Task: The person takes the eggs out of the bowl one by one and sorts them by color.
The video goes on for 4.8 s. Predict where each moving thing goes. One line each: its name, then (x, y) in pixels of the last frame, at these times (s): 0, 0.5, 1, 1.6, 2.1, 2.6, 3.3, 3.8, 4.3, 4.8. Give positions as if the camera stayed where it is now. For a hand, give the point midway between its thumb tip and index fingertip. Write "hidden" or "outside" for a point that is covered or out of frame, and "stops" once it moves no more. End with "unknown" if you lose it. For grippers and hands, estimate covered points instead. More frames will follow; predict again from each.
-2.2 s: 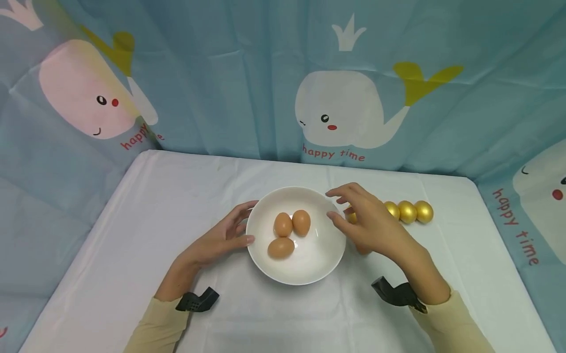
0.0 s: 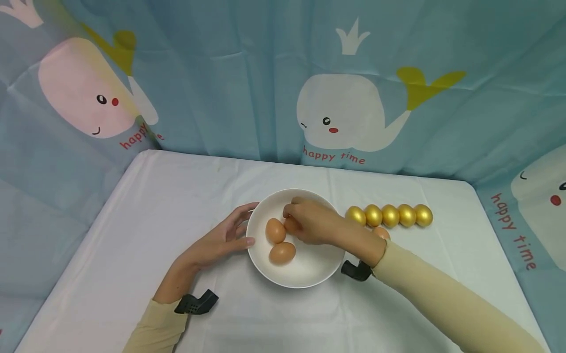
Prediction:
brown egg: (293, 226) (289, 225) (291, 225) (300, 221) (318, 213) (339, 216) (379, 224) (394, 229) (401, 231) (400, 237)
right hand: (283, 228) (281, 229) (282, 228) (292, 224) (311, 215) (334, 216) (374, 224) (389, 228) (397, 229) (396, 234)

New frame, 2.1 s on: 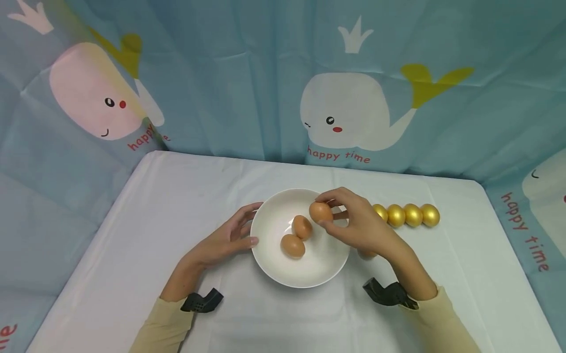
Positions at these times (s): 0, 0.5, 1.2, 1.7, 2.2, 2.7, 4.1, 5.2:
brown egg: (321, 213) (343, 216) (383, 224) (399, 230) (406, 232) (406, 238) stops
right hand: (314, 215) (337, 216) (378, 223) (394, 228) (402, 229) (402, 234) (399, 236) (405, 229)

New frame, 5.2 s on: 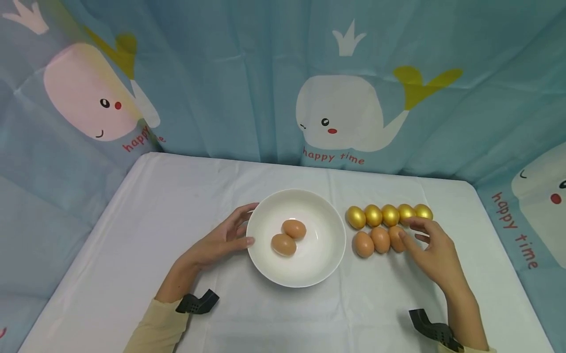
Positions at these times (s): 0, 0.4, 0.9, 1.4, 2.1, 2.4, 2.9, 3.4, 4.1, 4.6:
right hand: (399, 228) (390, 220) (358, 210) (332, 205) (302, 208) (289, 213) (279, 221) (280, 232) stops

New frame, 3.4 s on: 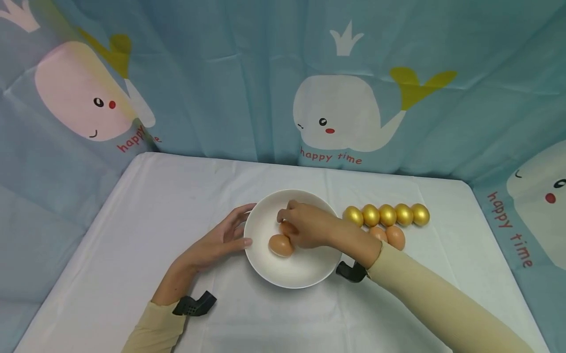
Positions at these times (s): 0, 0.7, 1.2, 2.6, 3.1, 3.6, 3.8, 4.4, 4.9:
brown egg: (288, 227) (286, 227) (292, 226) (331, 218) (363, 219) (397, 219) (403, 219) (413, 225) (415, 232)
right hand: (277, 233) (278, 232) (280, 231) (323, 219) (358, 219) (393, 218) (397, 218) (409, 221) (409, 229)

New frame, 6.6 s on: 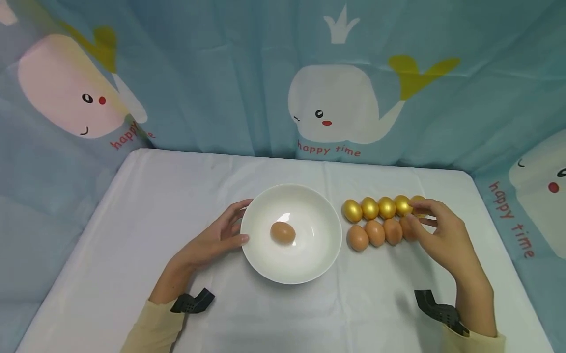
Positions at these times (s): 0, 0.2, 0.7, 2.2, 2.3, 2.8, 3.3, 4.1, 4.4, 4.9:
brown egg: (283, 232) (283, 232) (283, 232) (283, 232) (283, 232) (281, 235) (278, 237) (283, 236) (284, 233) (295, 231)
right hand: (406, 214) (393, 214) (363, 218) (264, 233) (263, 233) (266, 235) (267, 242) (274, 240) (276, 239) (286, 237)

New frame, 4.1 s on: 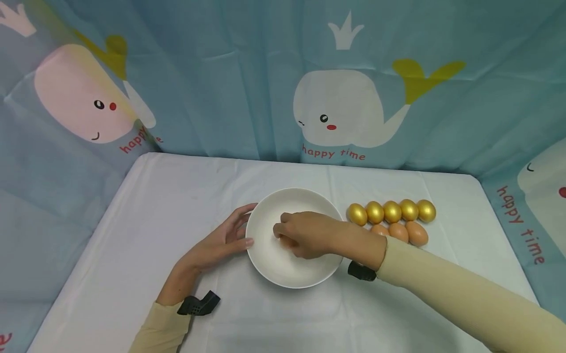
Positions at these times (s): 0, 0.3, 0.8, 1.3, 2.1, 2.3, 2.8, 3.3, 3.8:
brown egg: (287, 239) (289, 236) (300, 234) (346, 217) (404, 212) (412, 213) (438, 218) (438, 227) (437, 233)
right hand: (279, 244) (281, 242) (290, 240) (339, 220) (402, 212) (413, 212) (437, 217) (437, 223) (433, 229)

